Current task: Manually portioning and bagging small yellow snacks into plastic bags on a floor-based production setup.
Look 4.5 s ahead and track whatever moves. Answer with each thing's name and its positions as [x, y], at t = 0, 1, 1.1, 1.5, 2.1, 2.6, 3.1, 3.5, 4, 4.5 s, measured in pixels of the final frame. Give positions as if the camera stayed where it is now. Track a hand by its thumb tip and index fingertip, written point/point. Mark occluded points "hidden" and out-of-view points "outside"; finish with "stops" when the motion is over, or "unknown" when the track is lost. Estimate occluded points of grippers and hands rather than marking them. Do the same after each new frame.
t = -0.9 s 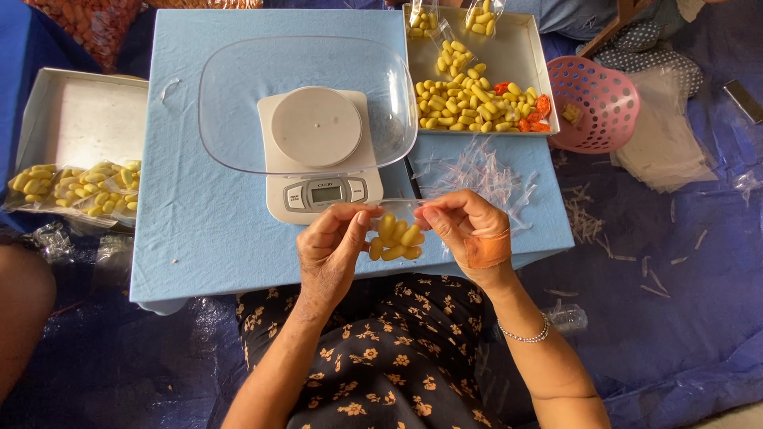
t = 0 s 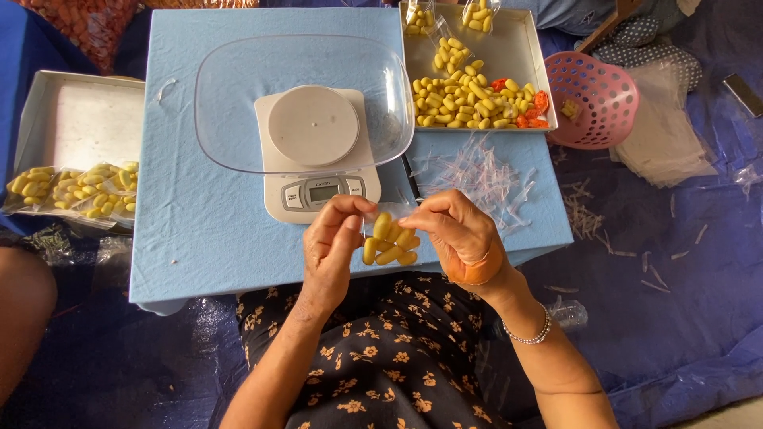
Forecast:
small clear bag of yellow snacks: [391, 238] [447, 232] [501, 208] [583, 195] [573, 108] stops
small clear bag of yellow snacks: [451, 54] [451, 54] [451, 54] [451, 54] [451, 54] [453, 47] [461, 45] [382, 189] [389, 242] [394, 251]
left hand: [351, 214]/[367, 210] [370, 225]/[375, 210] [359, 226]/[361, 210] [342, 226]/[345, 211] [351, 223]/[356, 211] [322, 231]/[328, 221] [364, 219]/[367, 185] [394, 209]/[364, 152] [398, 252]/[393, 201] [401, 252]/[403, 213]
right hand: [420, 220]/[404, 220] [476, 222]/[475, 211] [539, 200]/[541, 188] [600, 186]/[600, 180] [517, 58]/[513, 44] [447, 64]/[457, 31] [449, 71]/[465, 27] [371, 234]/[396, 161] [387, 205]/[387, 199] [408, 200]/[412, 205]

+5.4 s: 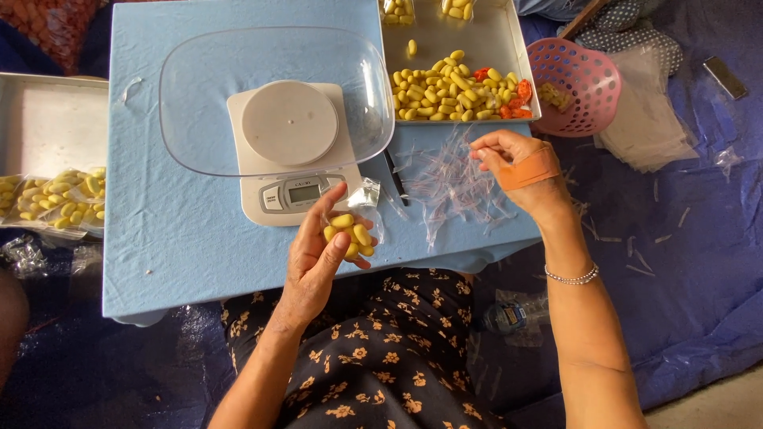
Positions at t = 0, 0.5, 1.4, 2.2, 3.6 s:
small clear bag of yellow snacks: [352, 231] [351, 234] [352, 236] [358, 234] [376, 241]
left hand: [342, 236]/[340, 186] [337, 241]/[338, 189] [339, 243]/[340, 191] [346, 246]/[348, 188] [342, 220]/[345, 206]
right hand: [478, 152]/[471, 148] [471, 146]/[472, 160] [500, 127]/[458, 149] [384, 222]/[380, 216] [411, 214]/[405, 208]

